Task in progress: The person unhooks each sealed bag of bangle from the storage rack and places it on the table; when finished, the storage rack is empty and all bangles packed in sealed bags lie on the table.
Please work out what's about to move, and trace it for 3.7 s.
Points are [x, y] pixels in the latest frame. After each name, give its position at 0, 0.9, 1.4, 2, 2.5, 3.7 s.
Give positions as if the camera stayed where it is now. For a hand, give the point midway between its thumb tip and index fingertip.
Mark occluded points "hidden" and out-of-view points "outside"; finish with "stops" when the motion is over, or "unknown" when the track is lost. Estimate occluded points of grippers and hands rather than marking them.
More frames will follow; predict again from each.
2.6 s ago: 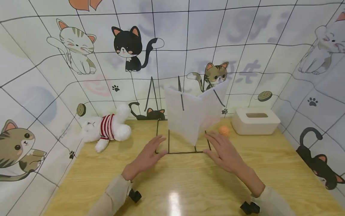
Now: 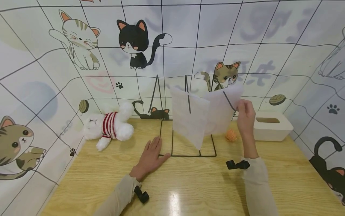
sealed bag with pink bangle: [222, 111] [223, 115] [223, 117] [230, 121] [235, 124] [253, 130]
right hand: [241, 102] [247, 102] [249, 102] [255, 104] [261, 105] [286, 110]

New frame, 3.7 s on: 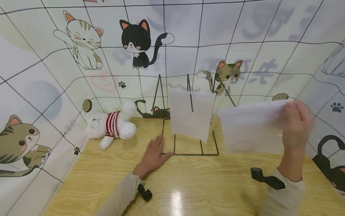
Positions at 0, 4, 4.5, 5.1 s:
sealed bag with pink bangle: [256, 128] hidden hidden [288, 175]

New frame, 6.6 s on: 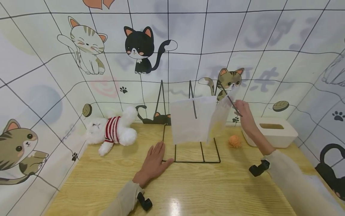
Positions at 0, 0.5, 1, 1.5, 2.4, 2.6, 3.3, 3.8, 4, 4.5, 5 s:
sealed bag with yellow bangle: [220, 117] [220, 116] [224, 117] [227, 119] [224, 120] [225, 121] [228, 125] [232, 127] [233, 127] [236, 129] [239, 131]
right hand: [239, 101] [235, 97] [246, 103] [253, 106] [247, 106] [248, 107] [254, 109] [257, 109] [258, 109] [261, 111] [265, 112]

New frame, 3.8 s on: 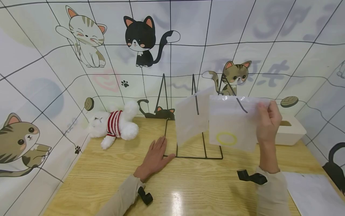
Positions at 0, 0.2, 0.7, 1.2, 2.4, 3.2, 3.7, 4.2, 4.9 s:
sealed bag with yellow bangle: [236, 123] [237, 124] [240, 126] [243, 128] [250, 131] [252, 134] [246, 136] [242, 151] [244, 178]
right hand: [263, 105] [265, 105] [268, 107] [272, 109] [278, 110] [285, 111] [276, 115] [267, 133] [267, 151]

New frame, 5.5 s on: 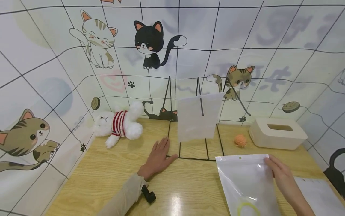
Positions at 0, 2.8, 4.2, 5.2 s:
sealed bag with yellow bangle: [248, 186] [264, 188] [267, 189] [267, 189]
right hand: [268, 155] [280, 172] [266, 155] [219, 123]

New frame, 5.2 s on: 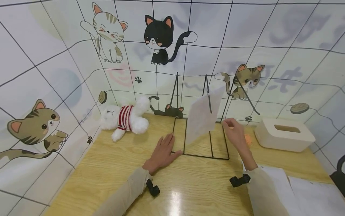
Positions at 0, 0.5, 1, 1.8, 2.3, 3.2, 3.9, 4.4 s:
right hand: [225, 122] [224, 113] [227, 104] [224, 105] [221, 107] [230, 104] stops

